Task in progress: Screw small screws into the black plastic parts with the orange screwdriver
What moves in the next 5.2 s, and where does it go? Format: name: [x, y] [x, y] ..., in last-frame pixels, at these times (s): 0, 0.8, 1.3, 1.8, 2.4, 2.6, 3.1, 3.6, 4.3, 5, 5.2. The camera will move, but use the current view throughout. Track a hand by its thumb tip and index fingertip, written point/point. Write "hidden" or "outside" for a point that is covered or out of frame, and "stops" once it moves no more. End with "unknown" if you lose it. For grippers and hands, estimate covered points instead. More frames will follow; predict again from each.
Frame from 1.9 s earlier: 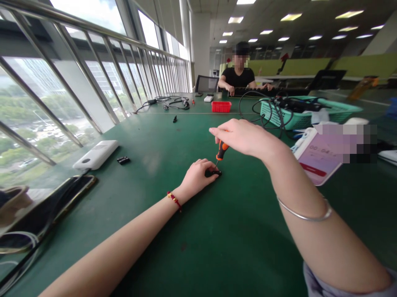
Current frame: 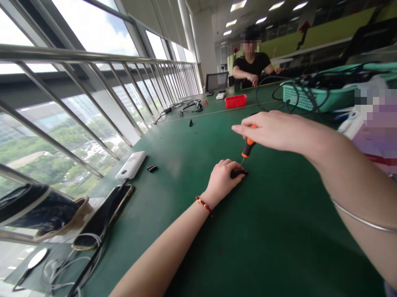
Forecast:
orange and black screwdriver: [249, 144] [241, 145] [250, 145] [254, 147] [258, 149] [263, 151] [270, 145] [269, 145] [269, 146] [264, 143] [265, 140]
right hand: [238, 133]/[248, 140] [231, 135]/[245, 144] [238, 138]/[247, 139] [241, 145]/[247, 144] [247, 154]/[251, 145] [249, 150]/[257, 156] [258, 144]/[264, 151] [256, 145]/[263, 152] [256, 146]/[263, 152] [252, 149]/[256, 141] [250, 146]/[259, 139]

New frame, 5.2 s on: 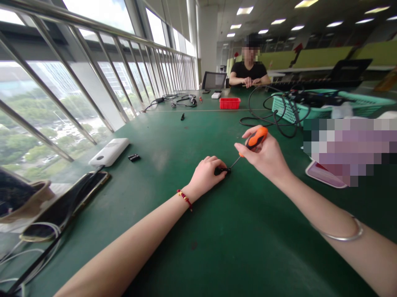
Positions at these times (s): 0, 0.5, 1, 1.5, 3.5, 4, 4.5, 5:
orange and black screwdriver: [251, 144] [251, 145] [250, 146] [250, 147] [249, 148] [250, 148] [261, 152] [253, 159]
right hand: [237, 147]/[245, 141] [237, 147]/[244, 143] [237, 149]/[244, 137] [240, 151]/[243, 141] [238, 150]/[243, 146] [240, 149]/[243, 149] [252, 148]/[256, 152] [244, 159]/[248, 159]

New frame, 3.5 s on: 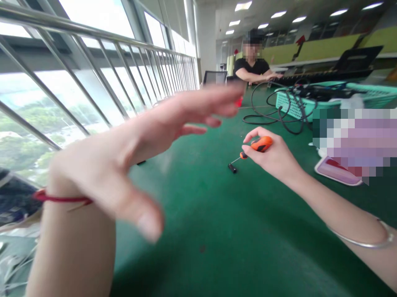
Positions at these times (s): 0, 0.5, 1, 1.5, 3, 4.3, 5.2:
orange and black screwdriver: [254, 148] [255, 148] [267, 151] [258, 158] [256, 160] stops
small black plastic part: [233, 168] [233, 171] [222, 170] [221, 168] [216, 168] [151, 166] [220, 174]
right hand: [243, 149]/[248, 146] [245, 149]/[248, 149] [258, 147]/[261, 151] [249, 159]/[253, 159] [249, 161]/[251, 160] [247, 164]/[249, 163] [247, 163]/[248, 163]

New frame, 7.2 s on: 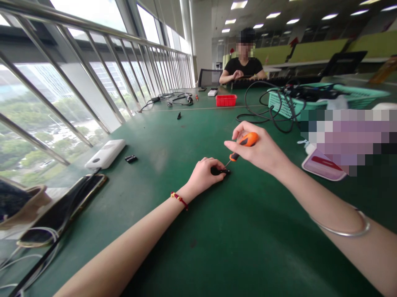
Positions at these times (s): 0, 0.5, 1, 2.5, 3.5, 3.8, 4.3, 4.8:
orange and black screwdriver: [242, 146] [240, 144] [243, 147] [236, 143] [237, 144] [240, 146] [240, 148] [251, 141]
left hand: [224, 175]/[223, 173] [223, 175]/[224, 172] [224, 175]/[224, 172] [224, 174]/[224, 173] [222, 172]/[223, 170] [220, 172]/[219, 169] [220, 170]/[219, 168] [218, 169]/[217, 167]
right hand: [226, 146]/[236, 142] [226, 144]/[236, 141] [226, 144]/[235, 142] [226, 149]/[231, 141] [229, 148]/[232, 137] [230, 144]/[233, 144] [228, 144]/[234, 146] [243, 140]/[249, 143]

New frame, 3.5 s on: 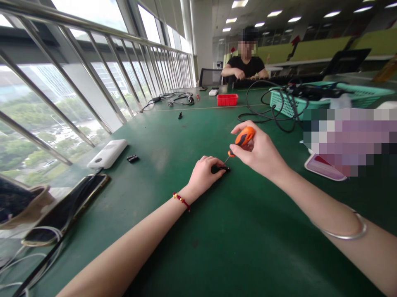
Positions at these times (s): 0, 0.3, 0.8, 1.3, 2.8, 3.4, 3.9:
orange and black screwdriver: [239, 144] [242, 145] [243, 148] [253, 141] [244, 139] stops
right hand: [231, 148]/[234, 137] [232, 144]/[235, 144] [230, 144]/[236, 146] [245, 140]/[251, 143] [234, 128]/[241, 135] [239, 132]/[241, 134] [237, 131]/[239, 129]

